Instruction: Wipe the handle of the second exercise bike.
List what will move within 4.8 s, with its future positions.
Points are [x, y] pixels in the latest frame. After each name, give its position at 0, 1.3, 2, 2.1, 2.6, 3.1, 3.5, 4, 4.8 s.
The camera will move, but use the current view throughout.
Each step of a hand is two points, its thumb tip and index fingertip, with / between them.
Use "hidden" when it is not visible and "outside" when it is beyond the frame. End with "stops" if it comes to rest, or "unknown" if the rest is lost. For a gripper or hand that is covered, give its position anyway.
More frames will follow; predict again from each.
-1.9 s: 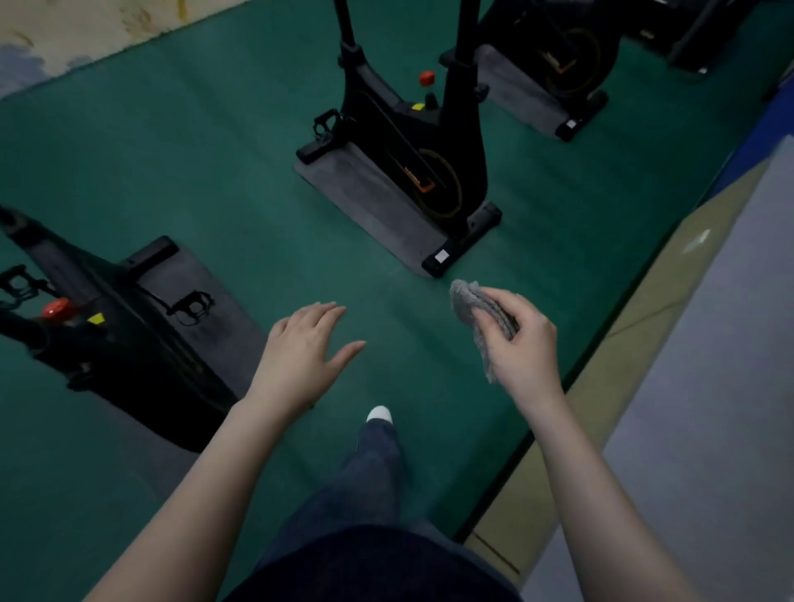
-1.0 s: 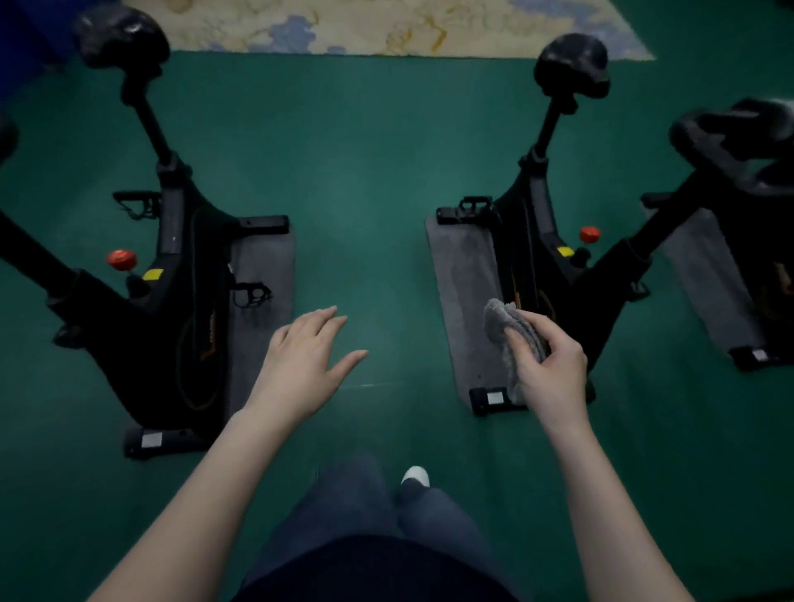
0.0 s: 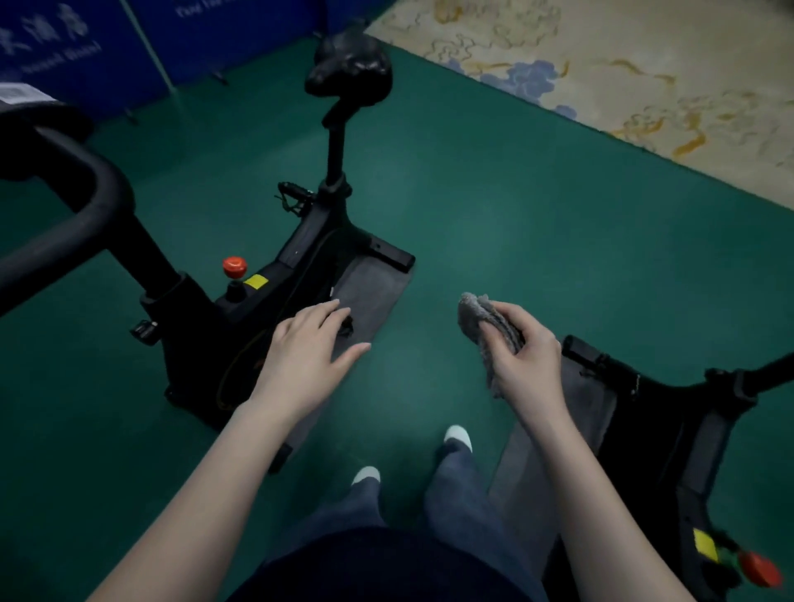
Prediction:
gray cleaning cloth: [485, 326] [323, 148] [133, 71] [98, 60] outside outside outside outside outside
left hand: [366, 341]/[346, 304] [284, 244]/[236, 255] [197, 243]/[142, 297] [179, 246]/[120, 300] [26, 319]/outside outside outside outside outside
right hand: [482, 325]/[477, 306] [318, 150]/[309, 143] [126, 75]/[117, 62] [92, 61]/[78, 51] outside outside outside outside outside

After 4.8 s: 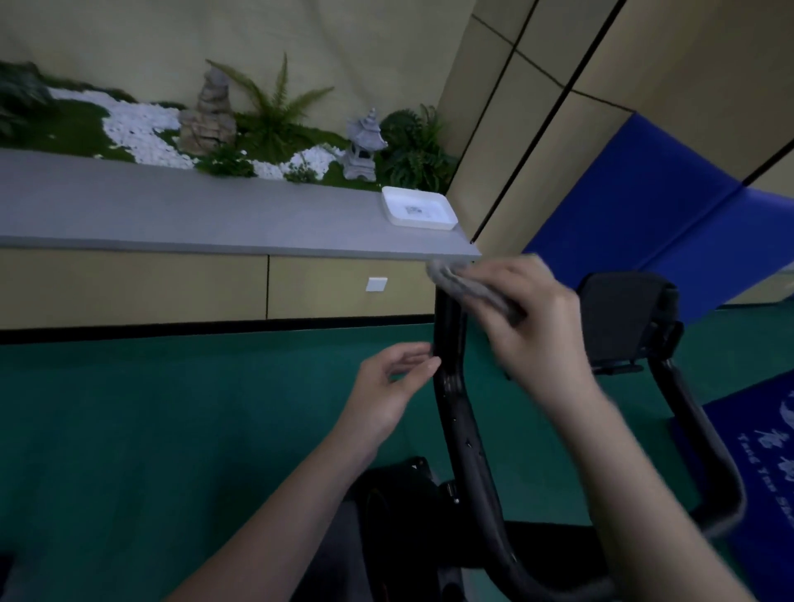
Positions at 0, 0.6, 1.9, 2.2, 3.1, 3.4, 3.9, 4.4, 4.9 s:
gray cleaning cloth: [469, 288] [415, 355] [468, 327] [465, 356] [477, 376] [500, 393] [462, 392] [519, 416] [496, 446]
left hand: [437, 359]/[438, 347] [419, 386]/[420, 375] [447, 370]/[442, 357] [446, 373]/[437, 356] [440, 351]/[443, 346] [441, 349]/[442, 346] [440, 348]/[439, 346] [440, 352]/[444, 348] [433, 378]/[436, 362]
right hand: [465, 294]/[460, 273] [412, 347]/[400, 347] [468, 309]/[442, 308] [472, 334]/[453, 333] [470, 378]/[472, 364] [485, 391]/[484, 384] [453, 400]/[451, 388] [507, 402]/[499, 403] [478, 413]/[471, 424]

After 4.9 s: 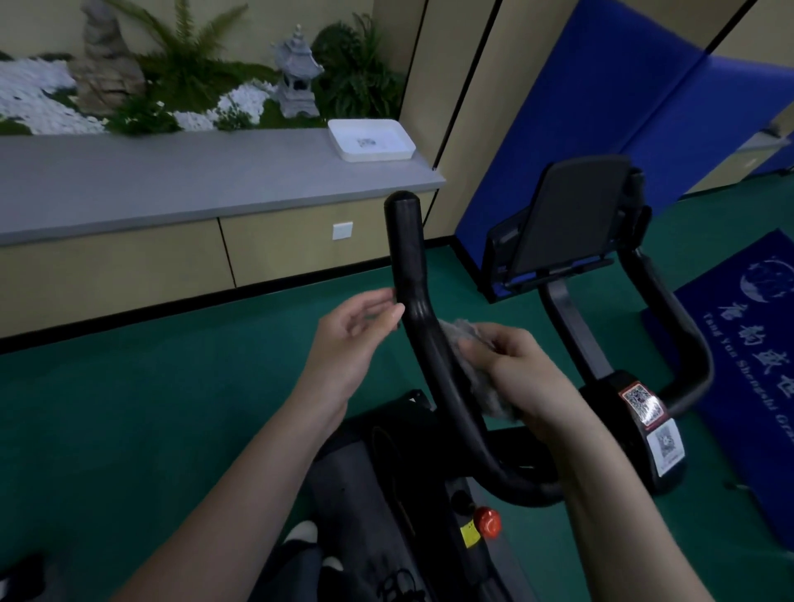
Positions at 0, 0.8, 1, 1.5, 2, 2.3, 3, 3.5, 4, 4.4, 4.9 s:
gray cleaning cloth: [474, 364] [492, 387] [516, 420] [493, 463] [401, 439] [383, 369] [440, 472] [484, 427] [534, 515] [464, 510] [577, 478]
left hand: [399, 307]/[400, 291] [466, 327]/[440, 325] [462, 330]/[434, 328] [462, 324]/[432, 327] [438, 330]/[441, 324] [431, 318]/[443, 320] [456, 346]/[457, 343] [468, 379]/[463, 376] [469, 380]/[463, 379] [472, 377]/[467, 379] [488, 390]/[474, 394]
right hand: [452, 335]/[447, 347] [481, 384]/[475, 383] [501, 402]/[500, 409] [476, 457]/[499, 458] [413, 442]/[423, 442] [407, 345]/[403, 344] [456, 458]/[455, 466] [472, 452]/[496, 437] [515, 507]/[541, 502] [493, 507]/[489, 519] [566, 488]/[580, 468]

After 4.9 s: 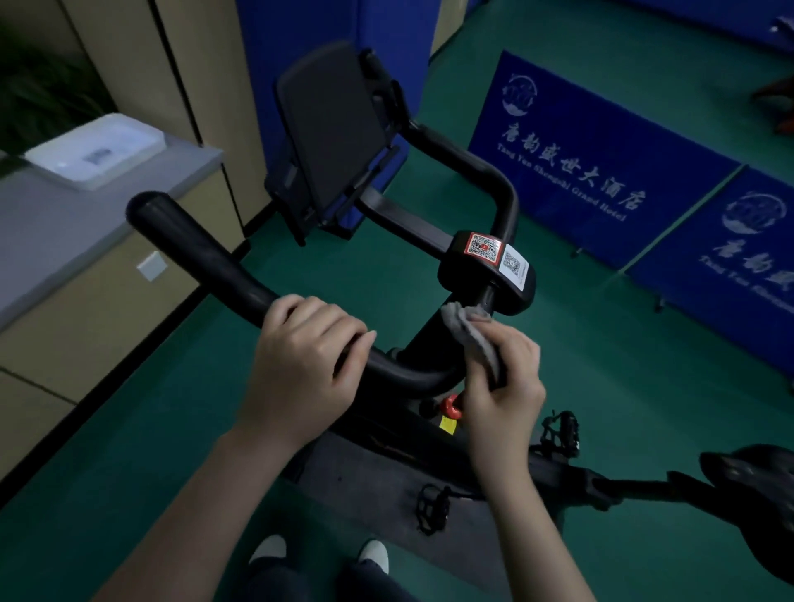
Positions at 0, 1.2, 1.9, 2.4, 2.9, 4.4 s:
gray cleaning cloth: [471, 338] [390, 332] [444, 300] [500, 328] [469, 377] [477, 426]
left hand: [365, 326]/[359, 337] [347, 318]/[350, 346] [355, 326]/[355, 340] [425, 350]/[410, 363] [415, 344]/[403, 370] [383, 469]/[363, 457]
right hand: [470, 350]/[468, 329] [382, 333]/[389, 348] [452, 297]/[444, 297] [510, 332]/[505, 313] [469, 345]/[464, 347] [470, 400]/[470, 403]

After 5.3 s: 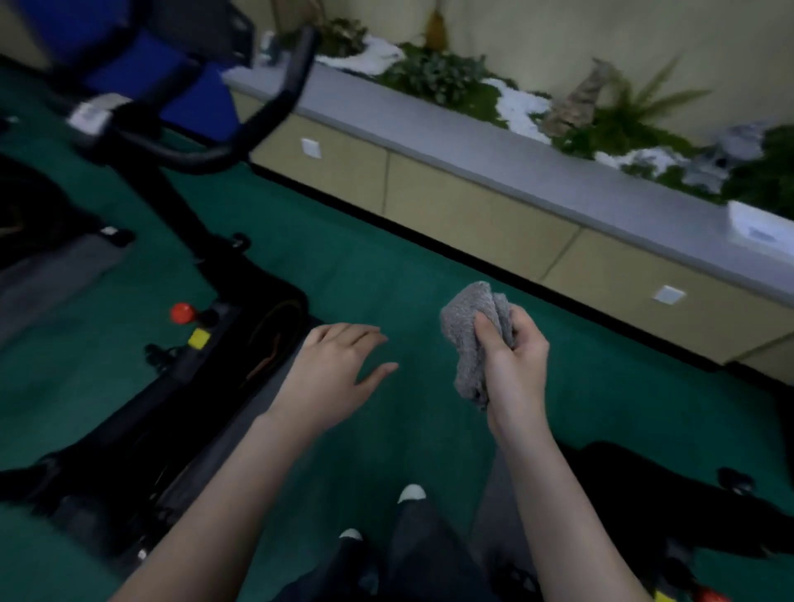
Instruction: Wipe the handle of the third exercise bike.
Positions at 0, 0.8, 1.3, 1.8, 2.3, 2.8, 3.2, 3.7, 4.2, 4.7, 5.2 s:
gray cleaning cloth: [474, 335] [320, 252] [252, 225] [137, 212] [144, 102] [146, 137] [143, 130] [124, 143] [121, 131] [117, 182] [134, 184]
left hand: [395, 364]/[380, 348] [228, 323]/[202, 313] [157, 273]/[148, 263] [62, 224]/[69, 212] [76, 169]/[76, 158] [94, 122]/[96, 105] [108, 114]/[111, 98] [104, 111]/[112, 97] stops
right hand: [479, 315]/[472, 307] [312, 237]/[303, 229] [247, 213]/[237, 206] [134, 197]/[121, 190] [131, 102]/[137, 92] [150, 148]/[134, 130] [134, 135]/[141, 121] [129, 156]/[119, 131] [117, 134]/[128, 123] [124, 163]/[128, 163] [148, 168]/[145, 171]

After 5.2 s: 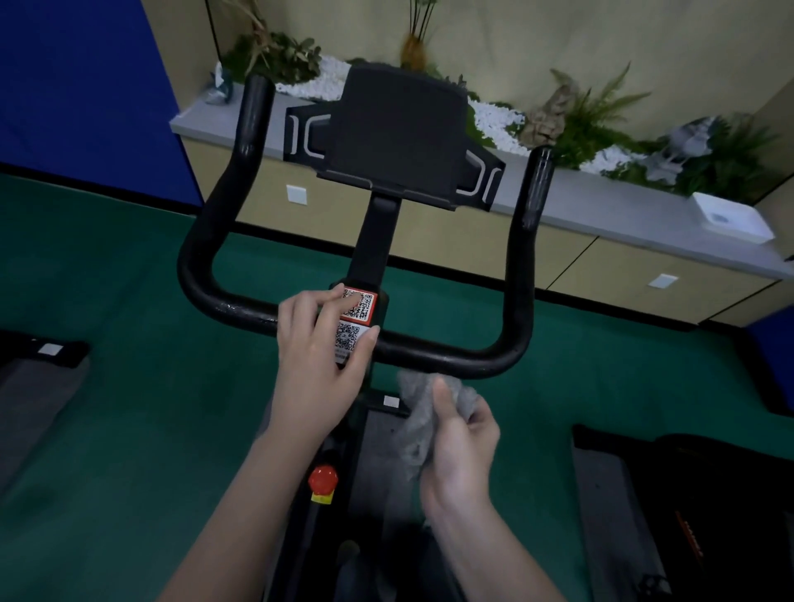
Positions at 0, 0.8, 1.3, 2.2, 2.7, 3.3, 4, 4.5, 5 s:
gray cleaning cloth: [428, 413] [500, 388] [525, 342] [473, 333] [516, 349] [535, 359] [526, 375] [537, 341] [538, 282]
left hand: [371, 326]/[355, 297] [437, 353]/[417, 339] [438, 356]/[419, 339] [440, 355]/[417, 343] [437, 356]/[418, 342] [438, 357]/[418, 341] [439, 356]/[419, 341] [442, 355]/[420, 342] [519, 348]/[488, 327]
right hand: [432, 383]/[439, 393] [488, 368]/[499, 390] [508, 346]/[513, 343] [480, 330]/[468, 334] [508, 356]/[519, 330] [533, 352]/[531, 340] [525, 364]/[525, 346] [533, 334]/[538, 325] [528, 290]/[523, 276]

